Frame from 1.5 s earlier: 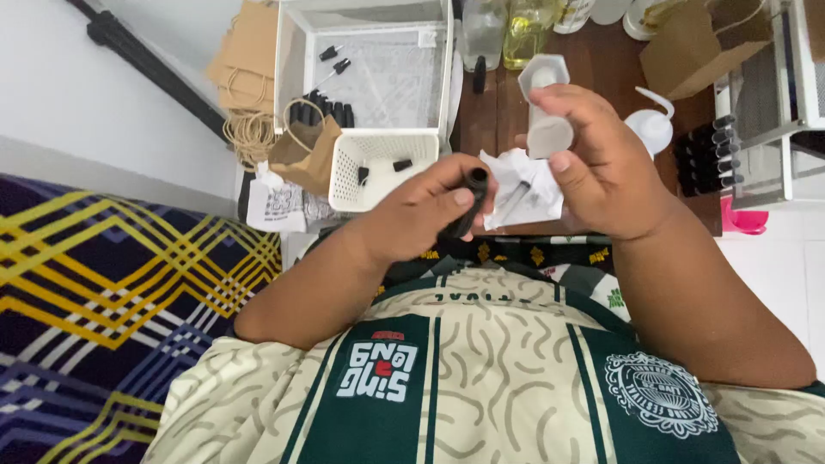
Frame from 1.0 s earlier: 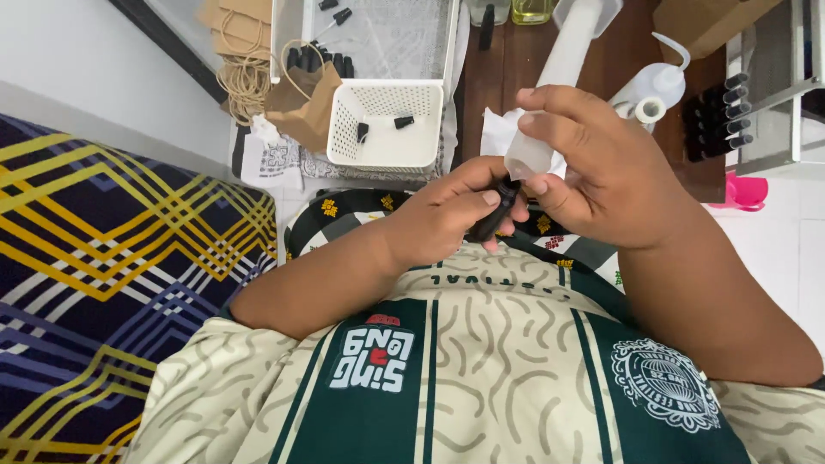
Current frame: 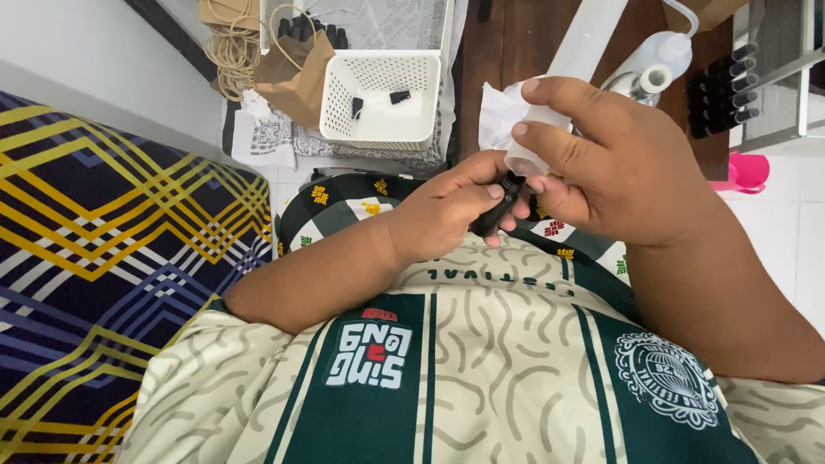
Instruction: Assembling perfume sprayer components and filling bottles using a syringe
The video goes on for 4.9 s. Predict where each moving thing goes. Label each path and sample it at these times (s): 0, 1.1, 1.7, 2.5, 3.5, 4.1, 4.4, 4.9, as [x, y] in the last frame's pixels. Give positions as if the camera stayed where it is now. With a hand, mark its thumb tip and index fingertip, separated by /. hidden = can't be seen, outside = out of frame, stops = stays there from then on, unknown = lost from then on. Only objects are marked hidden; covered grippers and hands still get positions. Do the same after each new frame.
small black perfume bottle: [496, 209] [490, 209] [488, 210] [488, 210] [478, 189] [417, 155] [411, 152] [372, 142]
translucent plastic measuring cylinder: [577, 58] [567, 61] [565, 62] [563, 63] [543, 54] [552, 7] [549, 8] [564, 2]
left hand: [500, 190]/[535, 183] [498, 188]/[530, 189] [495, 190]/[525, 191] [494, 191]/[524, 190] [481, 202]/[497, 187] [424, 167]/[433, 145] [417, 164]/[426, 144] [388, 150]/[382, 129]
right hand: [538, 179]/[523, 132] [528, 184]/[516, 135] [523, 186]/[511, 138] [519, 187]/[510, 144] [517, 194]/[525, 122] outside outside outside

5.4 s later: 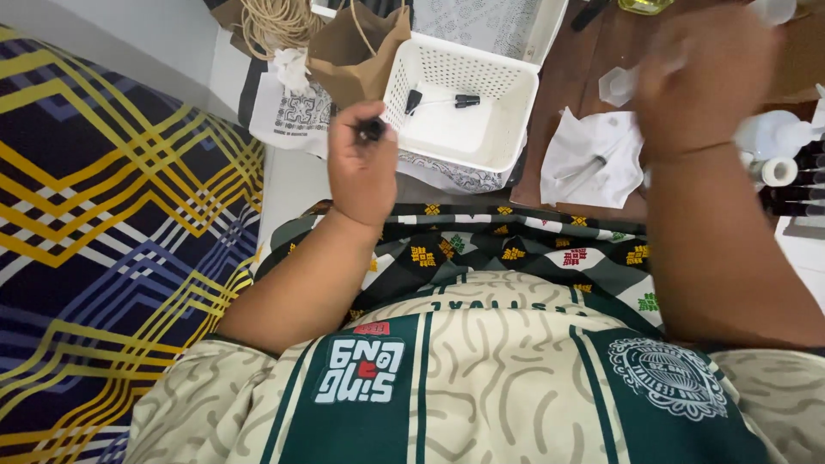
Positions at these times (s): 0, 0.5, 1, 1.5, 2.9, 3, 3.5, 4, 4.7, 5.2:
small black perfume bottle: [370, 130] [356, 136] [366, 138] [424, 146] [552, 200] [558, 205] [547, 233] [544, 221] [514, 208] [503, 199]
black sprayer pump with dip tube: [467, 101] [467, 101] [501, 100] [557, 98] [629, 223] [632, 220] [585, 236] [573, 220] [551, 208] [534, 196]
left hand: [389, 132]/[377, 110] [376, 139]/[363, 123] [382, 141]/[371, 124] [435, 157]/[435, 129] [563, 205]/[575, 183] [568, 215]/[584, 196] [572, 240]/[581, 224] [559, 241]/[568, 200] [539, 226]/[544, 184] [525, 212]/[533, 188]
right hand: [666, 66]/[674, 64] [463, 130]/[464, 127] [464, 111]/[472, 112] [533, 109]/[550, 83] [624, 231]/[623, 218] [621, 231]/[621, 208] [578, 246]/[578, 226] [553, 230]/[579, 222] [546, 213]/[551, 198] [531, 203]/[535, 187]

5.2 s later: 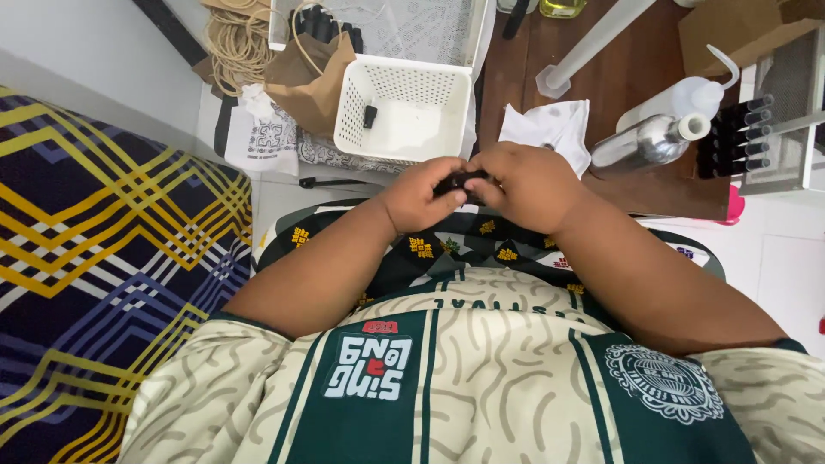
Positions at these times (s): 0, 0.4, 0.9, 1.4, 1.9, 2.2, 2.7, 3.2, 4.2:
small black perfume bottle: [447, 184] [454, 180] [446, 198] [446, 201] [447, 182] [444, 174] [553, 116] [789, 110] [763, 125]
black sprayer pump with dip tube: [473, 177] [467, 175] hidden hidden hidden [462, 160] [597, 73] outside outside
left hand: [468, 192]/[473, 171] [455, 178]/[465, 175] [465, 214]/[453, 202] [459, 211]/[455, 207] [451, 190]/[449, 166] [458, 186]/[454, 162] [447, 180]/[451, 146] [454, 225]/[456, 212] [421, 154]/[422, 149]
right hand: [470, 182]/[472, 168] [465, 184]/[465, 164] [458, 209]/[464, 183] [460, 205]/[479, 195] [460, 180]/[485, 191] [458, 186]/[462, 159] [576, 86]/[583, 83] outside outside/[809, 100]

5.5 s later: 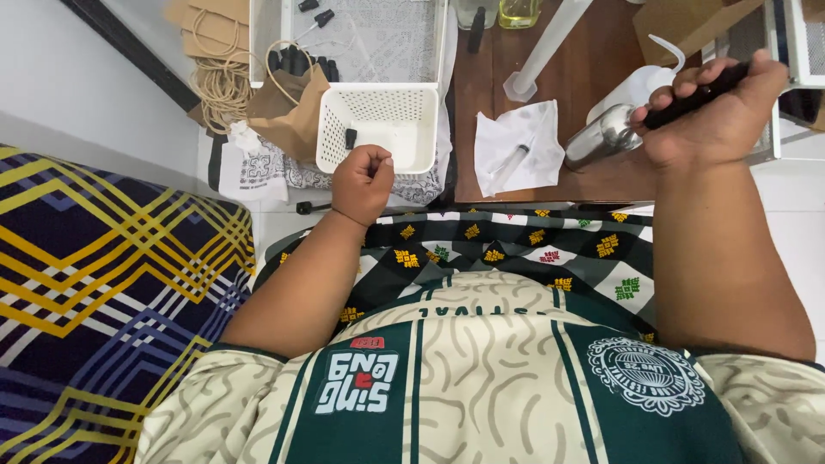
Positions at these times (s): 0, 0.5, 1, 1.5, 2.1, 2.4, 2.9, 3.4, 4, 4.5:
small black perfume bottle: [679, 107] [661, 108] [523, 102] [490, 76] [489, 54] [487, 53] [487, 56] [536, 104] [529, 152] [522, 163]
black sprayer pump with dip tube: [732, 76] [714, 76] [535, 69] [497, 64] [497, 43] [495, 42] [506, 11] [544, 55] [529, 147] [518, 157]
left hand: [388, 162]/[389, 158] [390, 163]/[391, 158] [403, 176]/[413, 174] [391, 176]/[395, 172] [383, 173]/[388, 173] [388, 179]/[391, 180] [392, 180]/[398, 178] [382, 195]/[384, 190] [400, 192]/[400, 181] [429, 164]/[427, 156]
right hand: [749, 55]/[710, 79] [739, 55]/[690, 81] [497, 107]/[519, 87] [476, 77]/[487, 66] [482, 60]/[501, 39] [479, 59]/[497, 38] [531, 22]/outside [556, 76]/[521, 61] [522, 160]/[524, 140] [519, 170]/[516, 151]

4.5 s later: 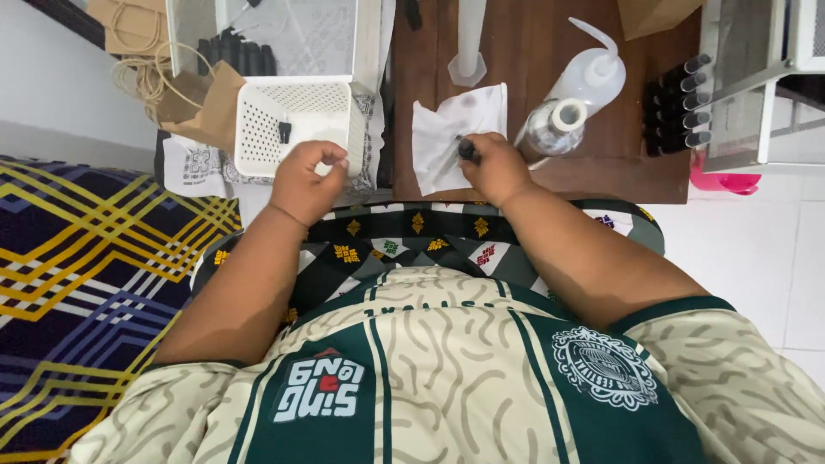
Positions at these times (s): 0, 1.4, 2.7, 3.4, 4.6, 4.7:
small black perfume bottle: [469, 153] [462, 161] [474, 160] [482, 174] stops
black sprayer pump with dip tube: [465, 147] [462, 146] [475, 153] [485, 167] stops
left hand: [345, 164]/[343, 155] [284, 153]/[282, 143] [215, 110]/[220, 109] [239, 125]/[245, 100] [224, 118]/[236, 105] [225, 114]/[235, 103]
right hand: [464, 162]/[465, 139] [448, 175]/[459, 153] [460, 174]/[472, 155] [469, 185]/[481, 163] stops

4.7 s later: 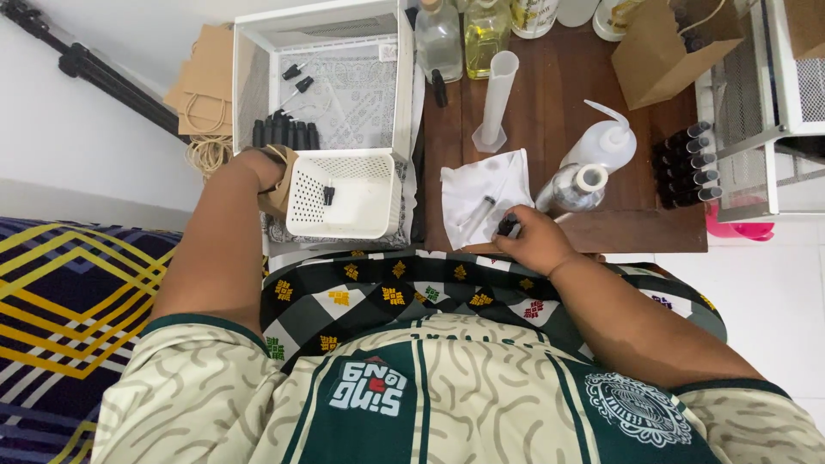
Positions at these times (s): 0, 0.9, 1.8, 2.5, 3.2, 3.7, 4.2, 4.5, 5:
small black perfume bottle: [505, 228] [507, 229] [509, 234] [477, 244] [344, 339] [374, 308] [381, 317] [371, 325] [375, 327]
black sprayer pump with dip tube: [511, 220] [511, 221] [513, 226] [499, 232] [353, 308] [365, 272] [351, 275] [337, 281] [338, 284]
small white label sticker: hidden hidden hidden [237, 158] [320, 239] [389, 307] [407, 312] [396, 322] [396, 319]
left hand: [268, 181]/[276, 171] [274, 186]/[277, 178] [271, 176]/[264, 176] [231, 142]/[225, 148] [337, 278]/[366, 286] [405, 338]/[404, 284] [396, 318]/[429, 278] [386, 319]/[425, 282] [384, 328]/[422, 272]
right hand: [496, 239]/[503, 223] [496, 241]/[505, 226] [496, 246]/[506, 228] [475, 253]/[481, 231] [308, 382]/[345, 350] [370, 348]/[359, 313] [417, 309]/[414, 304] [409, 324]/[404, 298] [399, 328]/[398, 321]

